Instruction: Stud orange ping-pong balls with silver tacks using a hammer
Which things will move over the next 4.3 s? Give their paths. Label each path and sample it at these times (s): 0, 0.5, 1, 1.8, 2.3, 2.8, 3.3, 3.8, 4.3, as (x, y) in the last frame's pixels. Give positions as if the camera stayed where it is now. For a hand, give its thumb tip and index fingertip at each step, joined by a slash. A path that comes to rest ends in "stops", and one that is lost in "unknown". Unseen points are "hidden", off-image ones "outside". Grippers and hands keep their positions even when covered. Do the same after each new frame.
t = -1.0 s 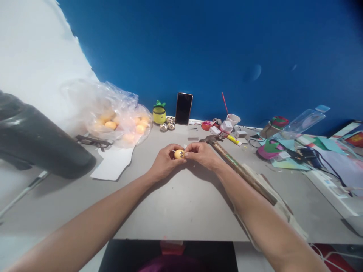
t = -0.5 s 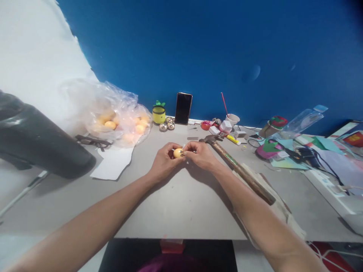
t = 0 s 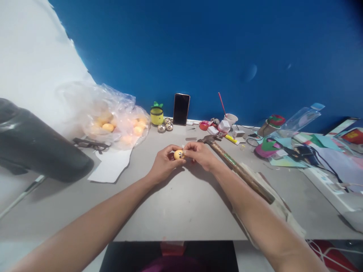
orange ping-pong ball with a few tacks: (179, 155) (178, 153) (175, 153) (173, 150) stops
wooden-handled claw hammer: (233, 165) (233, 165) (232, 159) (221, 147) (220, 148) (219, 143) (220, 149) stops
left hand: (186, 161)/(182, 153) (186, 159)/(183, 152) (178, 153)/(181, 149) (179, 155)/(176, 148) (180, 155)/(177, 149) (179, 154)/(177, 146) (178, 155)/(177, 145) (178, 154)/(176, 146) (178, 153)/(175, 148)
right hand: (181, 153)/(184, 153) (181, 151)/(184, 153) (210, 143)/(215, 141) (196, 138)/(199, 133) (190, 142)/(191, 140) (195, 138)/(195, 133) (191, 140)/(193, 138) (191, 140)/(192, 137) (189, 142)/(190, 142)

